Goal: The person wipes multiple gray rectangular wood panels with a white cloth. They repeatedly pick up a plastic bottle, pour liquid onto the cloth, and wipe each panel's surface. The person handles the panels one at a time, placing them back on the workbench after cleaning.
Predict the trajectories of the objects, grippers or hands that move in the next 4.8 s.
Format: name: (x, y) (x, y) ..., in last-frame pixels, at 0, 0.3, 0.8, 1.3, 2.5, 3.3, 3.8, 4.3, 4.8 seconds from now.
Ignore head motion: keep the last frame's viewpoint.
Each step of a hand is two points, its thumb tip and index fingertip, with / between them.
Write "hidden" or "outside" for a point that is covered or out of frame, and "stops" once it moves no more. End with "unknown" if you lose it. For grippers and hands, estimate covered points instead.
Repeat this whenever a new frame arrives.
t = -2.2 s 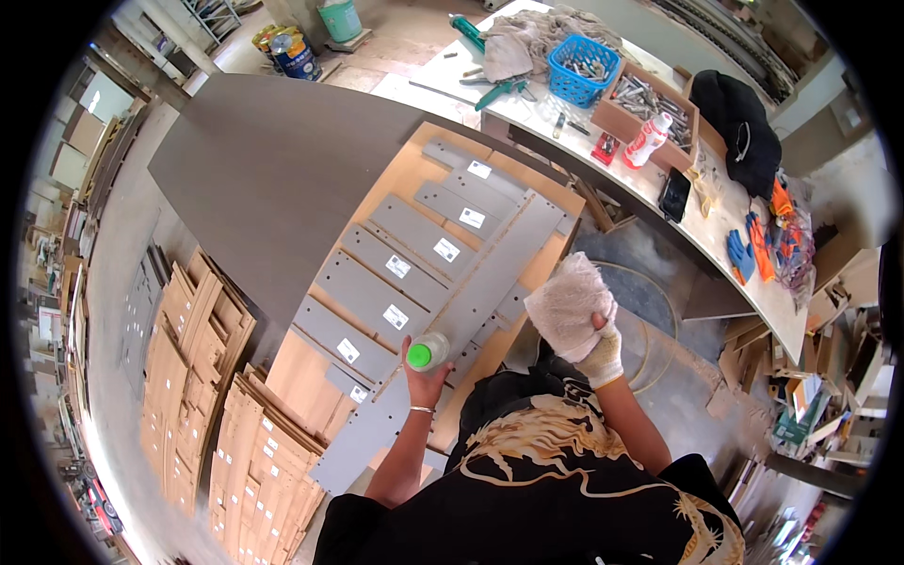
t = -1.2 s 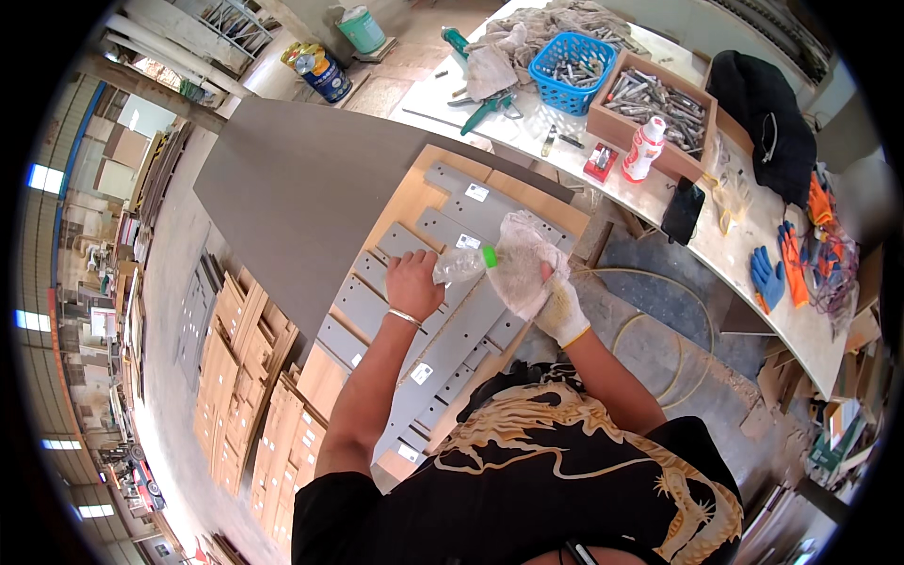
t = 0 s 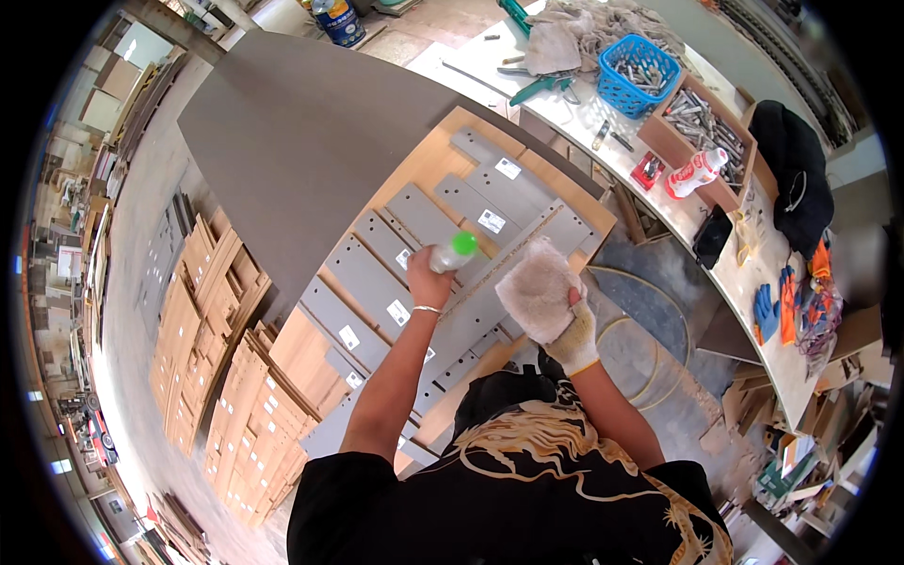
clear plastic bottle with green cap: (449, 256) (409, 225) stops
white cloth: (538, 290) (598, 308) (592, 229) (562, 212) (547, 250) (540, 283) (565, 258) (575, 251) (533, 294)
left hand: (453, 267)/(439, 248) (422, 231)/(401, 223) (477, 303)/(453, 285) stops
right hand: (580, 285)/(559, 271) (633, 310)/(619, 293) (586, 252)/(586, 232) (557, 234)/(557, 220) (545, 272)/(539, 246) (544, 285)/(545, 256) (561, 273)/(561, 254) (557, 266)/(556, 250) (531, 303)/(527, 284)

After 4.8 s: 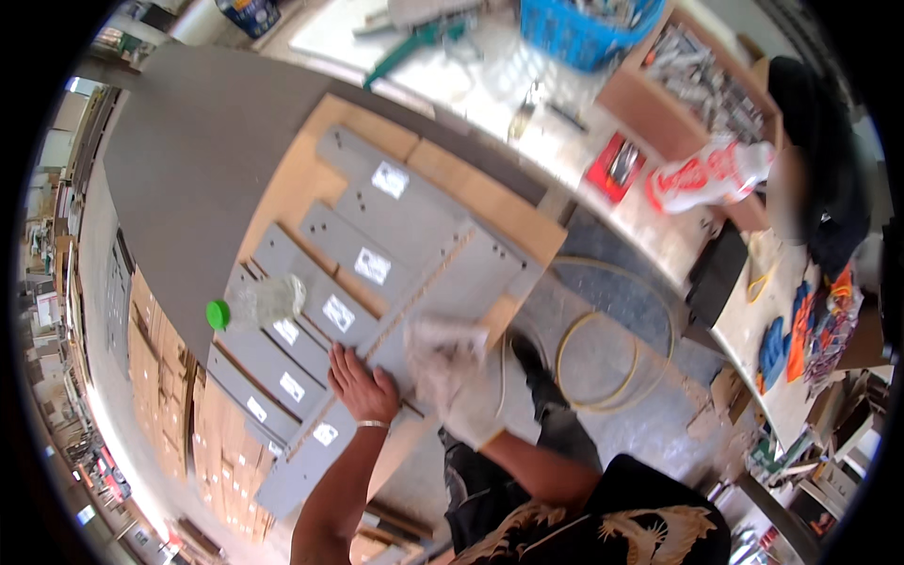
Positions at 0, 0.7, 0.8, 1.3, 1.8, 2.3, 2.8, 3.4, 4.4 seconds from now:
white cloth: (444, 356) (511, 264) (445, 333) (434, 345) (489, 225) (372, 344) (468, 226) (450, 233) (483, 213)
left hand: (376, 371)/(344, 350) (385, 373)/(358, 337) (381, 376)/(354, 339) (370, 381)/(345, 345) (379, 383)/(352, 344) (377, 387)/(357, 347) (375, 382)/(350, 345) stops
right hand: (441, 370)/(433, 342) (482, 296)/(499, 263) (435, 355)/(445, 321) (429, 355)/(437, 322) (463, 251)/(472, 218) (381, 348)/(367, 330) (428, 273)/(428, 254) (431, 269)/(432, 242) (478, 242)/(476, 209)

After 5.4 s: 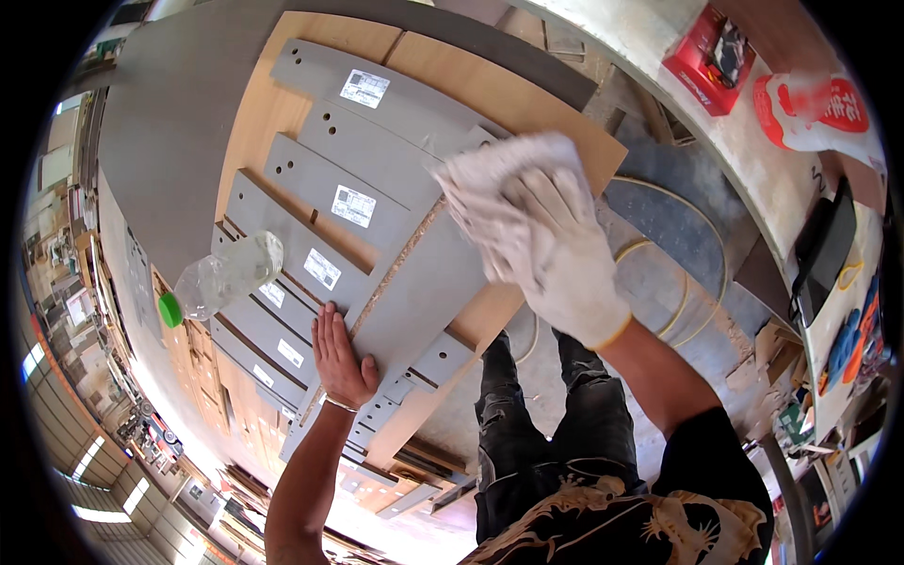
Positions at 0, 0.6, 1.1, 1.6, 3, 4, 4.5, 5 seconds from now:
white cloth: (508, 198) (475, 130) (469, 139) (501, 144) (501, 239) (432, 227) (537, 213) (448, 325)
right hand: (516, 255)/(484, 208) (484, 179)/(470, 132) (476, 181)/(462, 142) (496, 172)/(494, 143) (466, 298)/(461, 249) (414, 267)/(406, 229) (485, 298)/(474, 253) (464, 341)/(446, 310)

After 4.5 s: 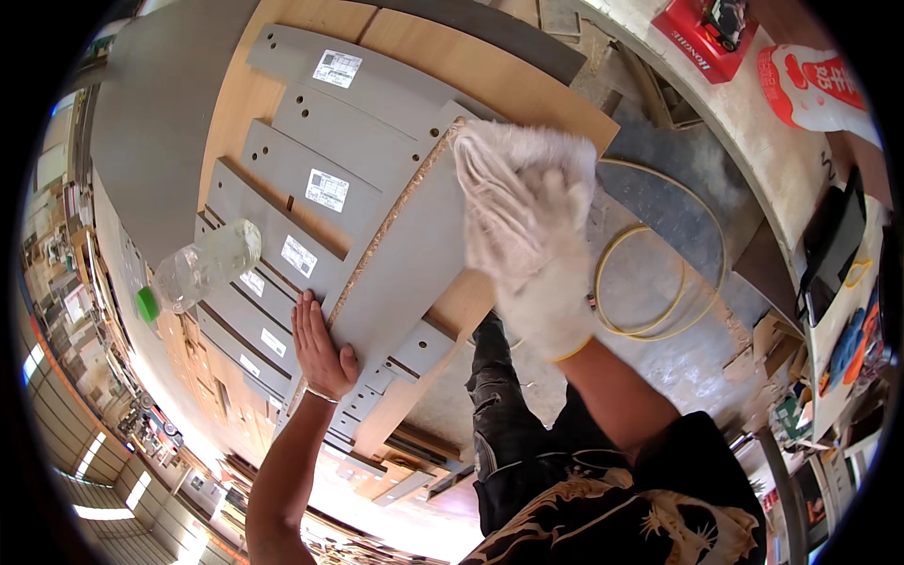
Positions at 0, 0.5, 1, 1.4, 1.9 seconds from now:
white cloth: (520, 195) (426, 313) (384, 383) (447, 305) (387, 379)
left hand: (349, 343)/(314, 300) (349, 338)/(318, 296) (341, 327)/(324, 288) (344, 316)/(330, 287) (322, 381)/(300, 365)
right hand: (464, 286)/(451, 237) (444, 331)/(424, 297) (403, 402)/(374, 386) (458, 336)/(436, 313) (407, 398)/(382, 387)

